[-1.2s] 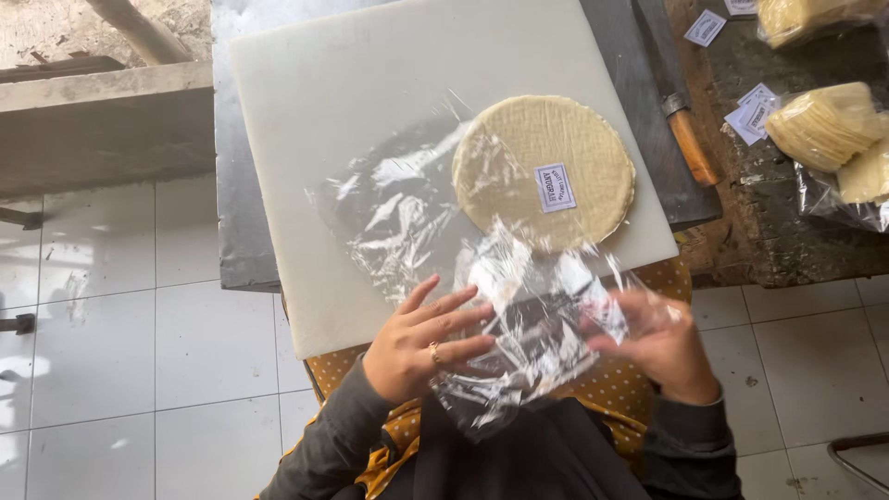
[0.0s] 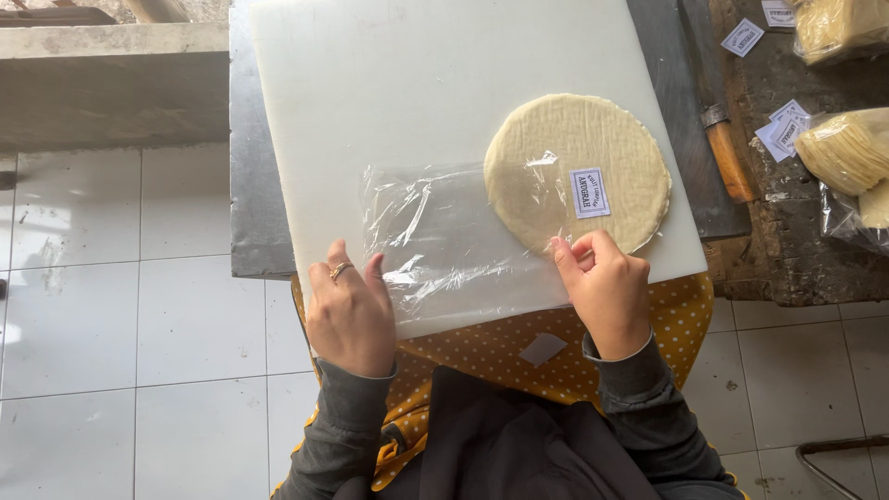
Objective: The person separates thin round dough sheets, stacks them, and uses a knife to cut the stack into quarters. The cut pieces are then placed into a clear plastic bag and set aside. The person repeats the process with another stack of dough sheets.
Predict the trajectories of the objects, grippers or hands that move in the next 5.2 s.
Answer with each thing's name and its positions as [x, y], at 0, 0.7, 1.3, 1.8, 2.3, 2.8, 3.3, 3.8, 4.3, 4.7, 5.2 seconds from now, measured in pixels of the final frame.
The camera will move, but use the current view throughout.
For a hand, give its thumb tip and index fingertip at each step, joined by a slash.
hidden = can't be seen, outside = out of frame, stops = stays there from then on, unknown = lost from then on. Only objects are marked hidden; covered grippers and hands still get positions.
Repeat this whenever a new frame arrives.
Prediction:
clear plastic bag: [465, 239] [584, 306] outside outside outside stops
white printed paper label: [589, 193] [589, 193] [589, 193] [589, 193] [589, 193] [597, 189] [558, 315] [491, 333] stops
stack of round dough sheets: [578, 175] [578, 175] [578, 175] [578, 175] [575, 161] [567, 149] [559, 133] [534, 40] [543, 34] [530, 36] [534, 25]
left hand: [381, 254]/[332, 238] [436, 377]/[456, 320] [366, 239]/[352, 241] [414, 235]/[395, 217] [542, 163]/[493, 135] [538, 142]/[547, 123] [507, 102]/[507, 87] [458, 65]/[493, 60] [493, 75]/[494, 61] [535, 117]/[484, 59] [509, 92]/[463, 56]
right hand: [556, 241]/[576, 252] [542, 342]/[570, 225] outside outside [614, 159]/[618, 130] [560, 199]/[598, 142] [612, 298]/[600, 251] [520, 71]/[520, 45] [535, 141]/[530, 79] [550, 114]/[546, 109] [555, 65]/[559, 63]

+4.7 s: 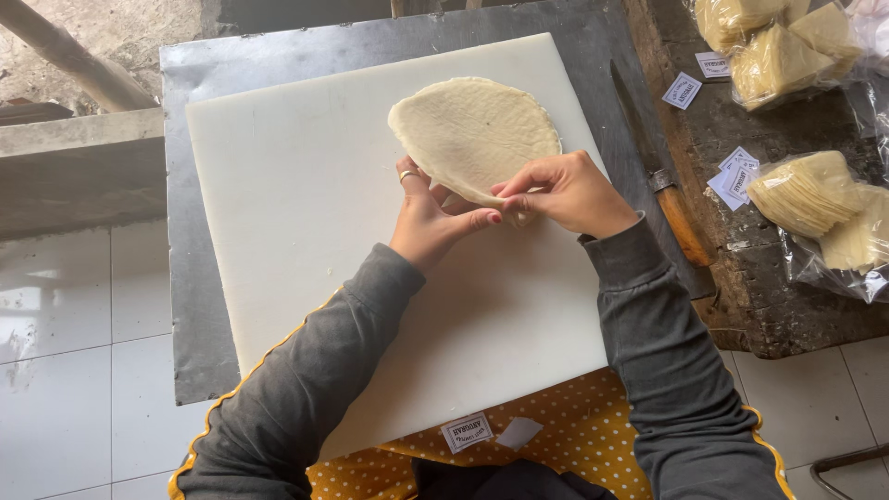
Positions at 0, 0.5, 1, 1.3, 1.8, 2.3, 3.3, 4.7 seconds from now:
stack of round dough sheets: [475, 139] [478, 124] [508, 93] [604, 104] [563, 143] [571, 132] stops
stack of round dough sheets: hidden [473, 189] [454, 154] [384, 186] [368, 194] [377, 191] [376, 166] [376, 166]
left hand: [491, 214]/[434, 148] [464, 179]/[414, 142] [432, 172]/[399, 128] [338, 160]/[336, 138] [301, 147]/[296, 136] [325, 170]/[288, 126] [313, 235]/[273, 195] [156, 329]/[176, 330]
right hand: [508, 203]/[504, 196] [508, 154]/[512, 150] [563, 118]/[568, 93] [664, 104]/[663, 92] [585, 159]/[653, 115] [502, 189]/[510, 151] [667, 237]/[676, 227] [673, 232]/[654, 216]

